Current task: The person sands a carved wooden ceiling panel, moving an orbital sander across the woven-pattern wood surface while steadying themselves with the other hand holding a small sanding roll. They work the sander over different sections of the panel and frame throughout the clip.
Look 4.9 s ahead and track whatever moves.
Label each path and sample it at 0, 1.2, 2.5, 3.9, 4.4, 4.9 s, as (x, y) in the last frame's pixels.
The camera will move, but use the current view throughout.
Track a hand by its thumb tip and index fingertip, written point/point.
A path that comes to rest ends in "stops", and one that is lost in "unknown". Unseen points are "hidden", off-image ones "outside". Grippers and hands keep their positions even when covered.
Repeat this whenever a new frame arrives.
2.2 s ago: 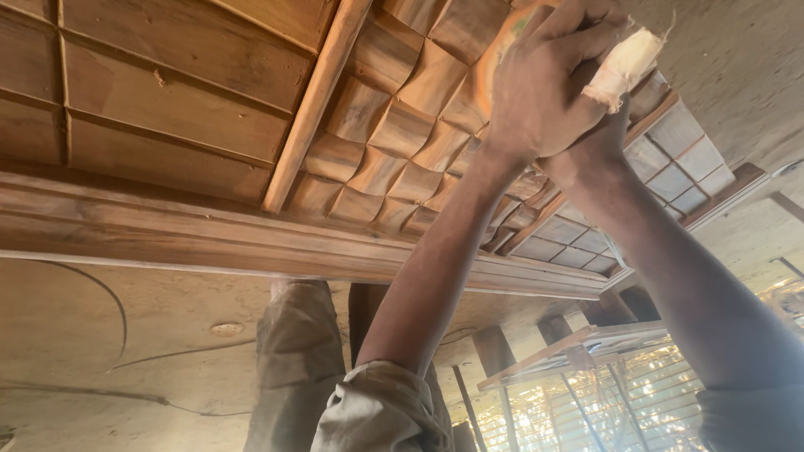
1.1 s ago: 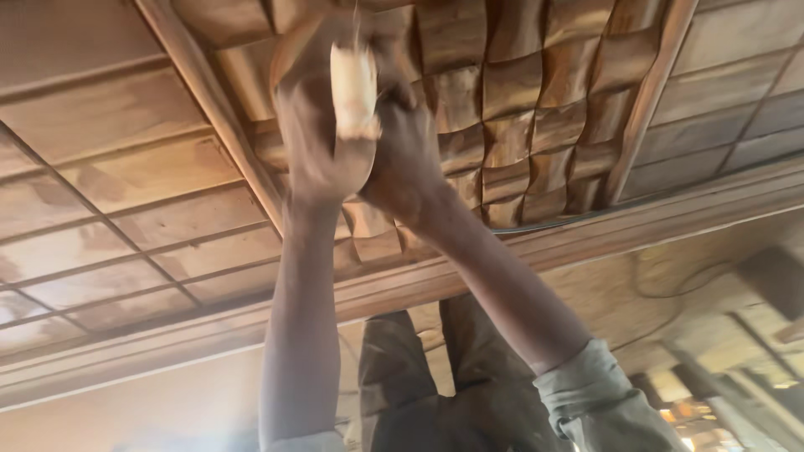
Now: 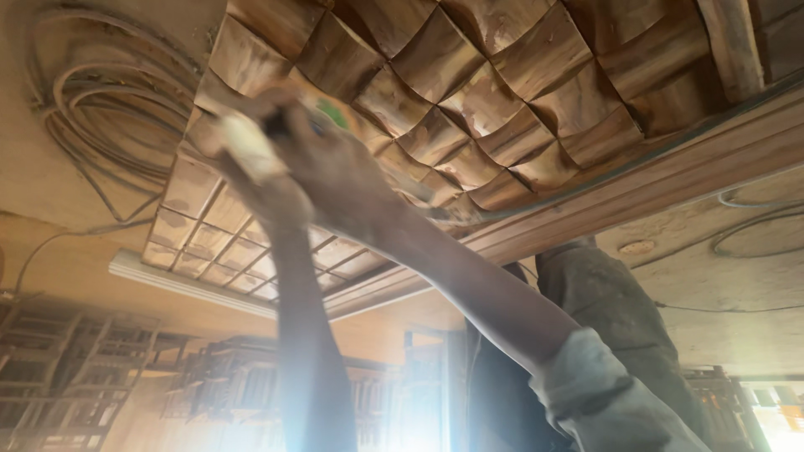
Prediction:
corded sander with orange and green disc: (308, 129) (262, 82) (354, 141) (309, 138) (330, 141) (306, 115)
left hand: (240, 131)/(243, 107) (209, 89)/(213, 54) (312, 161)/(334, 143) (307, 184)/(325, 158) (312, 198)/(332, 158) (249, 158)/(252, 117)
right hand: (275, 170)/(260, 128) (257, 134)/(217, 73) (372, 192)/(359, 151) (316, 171)/(334, 128) (310, 183)/(314, 149) (278, 171)/(262, 134)

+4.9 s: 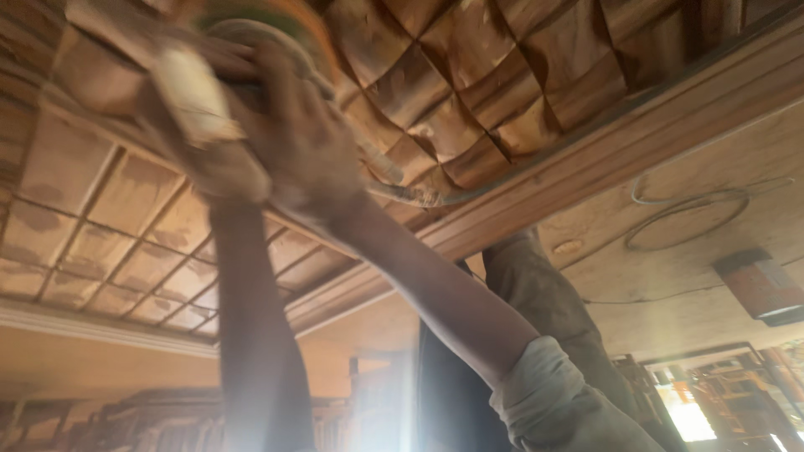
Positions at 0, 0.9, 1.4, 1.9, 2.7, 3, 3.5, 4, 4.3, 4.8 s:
corded sander with orange and green disc: (258, 50) (347, 52) (307, 13) outside (415, 60) (434, 72) (361, 70) (367, 60) (394, 97) (398, 88)
left hand: (178, 89)/(179, 48) (325, 204)/(303, 171) (281, 199)/(230, 216) (278, 196)/(229, 215) (273, 188)/(229, 205) (277, 189)/(238, 201) (270, 186)/(236, 196) (264, 196)/(234, 200) (278, 191)/(241, 201) (289, 188)/(249, 202)
right hand: (217, 129)/(196, 66) (346, 94)/(308, 80) (335, 33)/(297, 55) outside (427, 75)/(377, 50) (452, 96)/(410, 79) (383, 90)/(336, 78) (399, 94)/(342, 63) (414, 115)/(361, 86) (427, 100)/(373, 80)

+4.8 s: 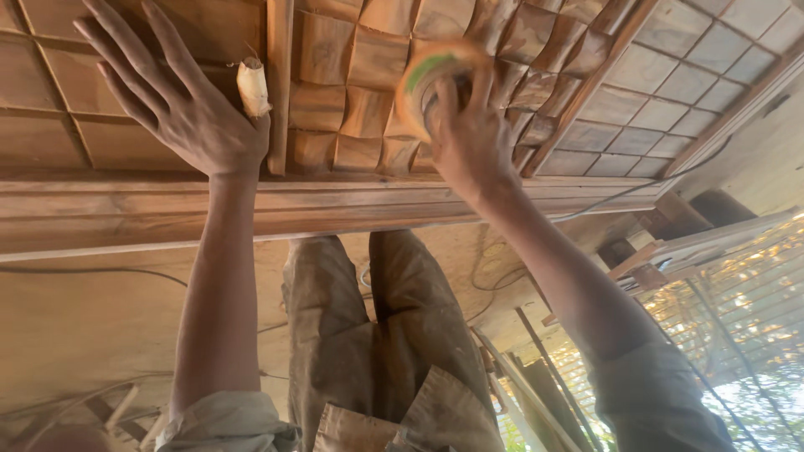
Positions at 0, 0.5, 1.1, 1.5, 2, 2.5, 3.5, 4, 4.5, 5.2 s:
corded sander with orange and green disc: (446, 90) (362, 146) (420, 72) (385, 102) (430, 70) (420, 71) (399, 73) (401, 177) (409, 140) (413, 138)
left hand: (252, 64)/(150, 22) (262, 71)/(155, 19) (453, 121)/(461, 103) (423, 123)/(412, 112) (476, 103)/(468, 98) (463, 112)/(445, 102) (416, 124)/(407, 97) (419, 207)/(418, 191) (438, 173)/(441, 154) (439, 145)/(416, 144)
right hand: (445, 111)/(448, 73) (358, 173)/(354, 146) (384, 142)/(410, 110) (329, 163)/(360, 102) (384, 118)/(395, 89) (374, 109)/(388, 78) (348, 128)/(372, 84) (375, 217)/(397, 182) (383, 189)/(410, 161) (380, 184)/(393, 149)

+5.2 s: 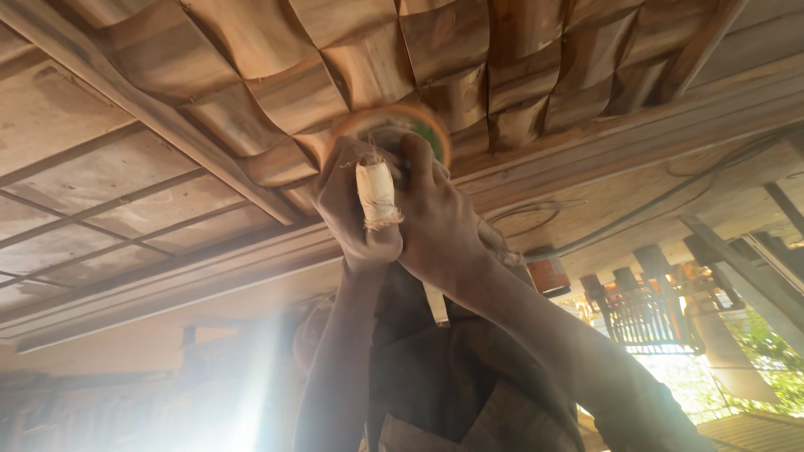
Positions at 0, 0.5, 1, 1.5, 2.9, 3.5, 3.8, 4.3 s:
corded sander with orange and green disc: (392, 148) (432, 128) (388, 106) (413, 99) (382, 91) (407, 148) (389, 151) (417, 131)
left hand: (392, 186)/(388, 165) (462, 150)/(448, 116) (409, 143)/(410, 103) (478, 179)/(442, 140) (435, 161)/(403, 116) (465, 199)/(432, 150) (427, 183)/(412, 119) (458, 190)/(448, 128)
right hand: (382, 207)/(382, 161) (424, 180)/(443, 130) (394, 143)/(406, 97) (437, 134)/(444, 100) (430, 121)/(437, 79) (445, 170)/(445, 125) (413, 177)/(403, 120) (446, 172)/(452, 118)

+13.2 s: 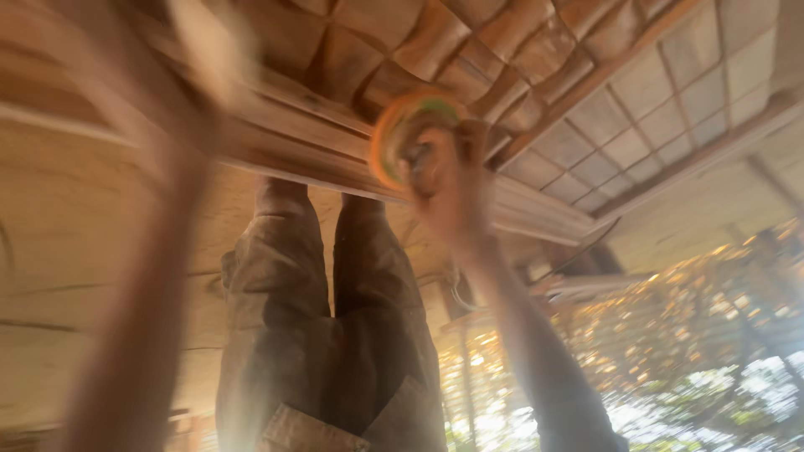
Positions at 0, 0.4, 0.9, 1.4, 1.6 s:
corded sander with orange and green disc: (425, 148) (384, 127) (392, 132) stops
left hand: (309, 79)/outside (435, 173)/(429, 138) (442, 182)/(429, 157) (428, 173)/(416, 152) (425, 171)/(408, 155)
right hand: (409, 155)/(431, 130) (361, 173)/(389, 134) (364, 197)/(394, 159) (373, 184)/(410, 143) (372, 191)/(405, 142)

